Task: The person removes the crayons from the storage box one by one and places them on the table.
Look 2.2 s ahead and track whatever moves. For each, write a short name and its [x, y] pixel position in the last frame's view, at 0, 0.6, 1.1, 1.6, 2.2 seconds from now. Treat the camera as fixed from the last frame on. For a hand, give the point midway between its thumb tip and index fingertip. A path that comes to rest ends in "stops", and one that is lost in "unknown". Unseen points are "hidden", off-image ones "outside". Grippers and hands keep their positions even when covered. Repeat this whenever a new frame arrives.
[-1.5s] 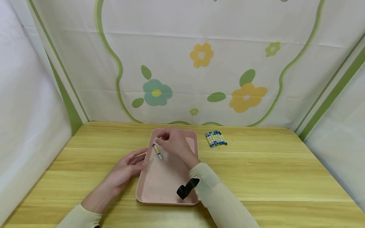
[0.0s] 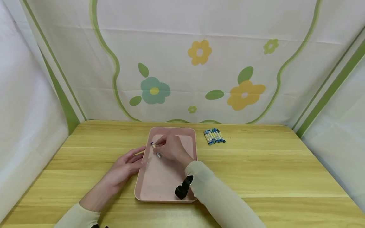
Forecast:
blue crayon with a yellow-white wrapper: [156, 149] [156, 150] [156, 148] [155, 144] [159, 136]
right hand: [153, 149] [152, 151] [155, 150] [155, 146] [158, 139]

